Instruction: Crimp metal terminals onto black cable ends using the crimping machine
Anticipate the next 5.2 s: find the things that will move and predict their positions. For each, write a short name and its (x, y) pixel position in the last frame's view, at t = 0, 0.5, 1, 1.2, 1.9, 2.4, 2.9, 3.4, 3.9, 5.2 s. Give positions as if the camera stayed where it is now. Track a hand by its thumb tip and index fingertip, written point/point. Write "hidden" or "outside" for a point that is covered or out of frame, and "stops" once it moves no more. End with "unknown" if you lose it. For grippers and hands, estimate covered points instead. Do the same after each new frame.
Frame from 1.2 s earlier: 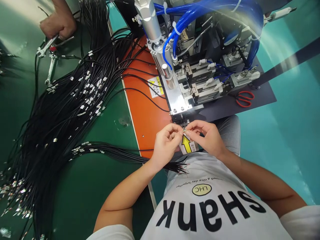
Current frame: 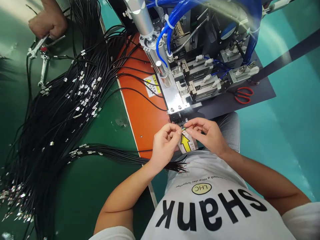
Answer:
black cable with white label: (125, 150) (125, 149) (131, 132) (133, 130) (135, 129) (136, 128) (136, 129) (136, 129) (131, 142) (128, 146)
left hand: (183, 130)/(181, 134) (184, 135)/(184, 136) (173, 126)/(178, 122) (172, 125)/(180, 120) (172, 124)/(180, 119) (172, 124)/(181, 118) (172, 124)/(181, 119) (178, 127)/(183, 121) (184, 132)/(184, 131) (182, 130)/(179, 132)
right hand: (187, 131)/(185, 128) (188, 132)/(189, 136) (186, 117)/(188, 119) (186, 116)/(188, 118) (187, 115)/(189, 118) (187, 116)/(189, 117) (188, 117)/(188, 117) (190, 119)/(189, 121) (187, 132)/(188, 134) (185, 133)/(185, 134)

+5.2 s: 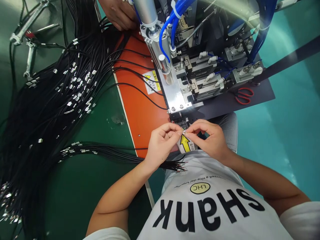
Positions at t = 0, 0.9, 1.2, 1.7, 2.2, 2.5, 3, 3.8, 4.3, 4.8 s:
black cable with white label: (126, 148) (127, 147) (128, 148) (131, 150) (130, 148) (130, 148) (132, 152) (129, 132) (131, 127) (132, 127)
left hand: (184, 131)/(181, 133) (184, 132)/(181, 134) (186, 134)/(182, 136) (191, 145)/(186, 143) (186, 134)/(182, 135) (185, 136)/(183, 136) (193, 158)/(195, 158) (174, 127)/(178, 122) stops
right hand: (187, 134)/(187, 136) (189, 134)/(188, 135) (189, 132)/(189, 136) (189, 137)/(190, 141) (189, 134)/(186, 133) (189, 132)/(189, 136) (195, 151)/(196, 155) (189, 118)/(191, 120) stops

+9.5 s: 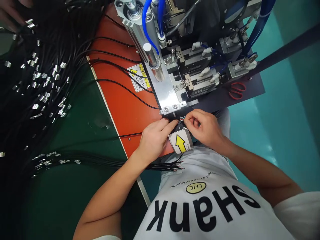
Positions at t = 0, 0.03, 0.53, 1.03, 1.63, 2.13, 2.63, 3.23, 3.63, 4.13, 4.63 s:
black cable with white label: (118, 137) (117, 137) (116, 136) (114, 135) (97, 123) (81, 86) (87, 77) stops
black cable with white label: hidden hidden hidden hidden hidden hidden (64, 174) (68, 187) (86, 166) (95, 154) (97, 157)
left hand: (170, 129)/(177, 122) (170, 129)/(177, 122) (168, 129)/(174, 124) (156, 145)/(156, 129) (153, 135)/(149, 116) (43, 130)/(49, 125) (53, 176)/(54, 176) (113, 181)/(121, 174) (173, 150)/(176, 143) (182, 143)/(185, 140) (181, 144)/(181, 144)
right hand: (186, 120)/(186, 123) (185, 120)/(186, 123) (188, 117)/(187, 118) (182, 116)/(185, 120) (200, 126)/(197, 126) (210, 127)/(207, 127) (205, 147)/(202, 142) (164, 191)/(149, 175) (190, 150)/(189, 143) (199, 130)/(197, 131) (189, 138)/(189, 135)

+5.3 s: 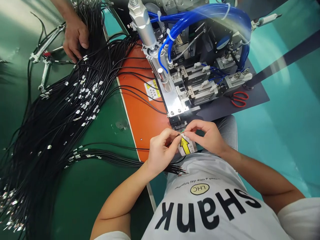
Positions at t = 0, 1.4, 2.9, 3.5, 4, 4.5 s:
left hand: (182, 140)/(180, 138) (181, 133)/(180, 133) (180, 132)/(179, 136) (181, 132)/(179, 137) (183, 134)/(180, 137) (187, 136)/(184, 140)

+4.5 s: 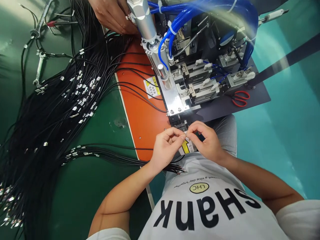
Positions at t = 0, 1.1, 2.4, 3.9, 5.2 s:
black cable with white label: (122, 147) (124, 133) (126, 130) stops
left hand: (187, 136)/(184, 139) (175, 130)/(178, 126) stops
right hand: (189, 134)/(189, 137) (187, 122)/(189, 125) (188, 119)/(189, 121) (187, 117)/(189, 121) (191, 119)/(190, 121)

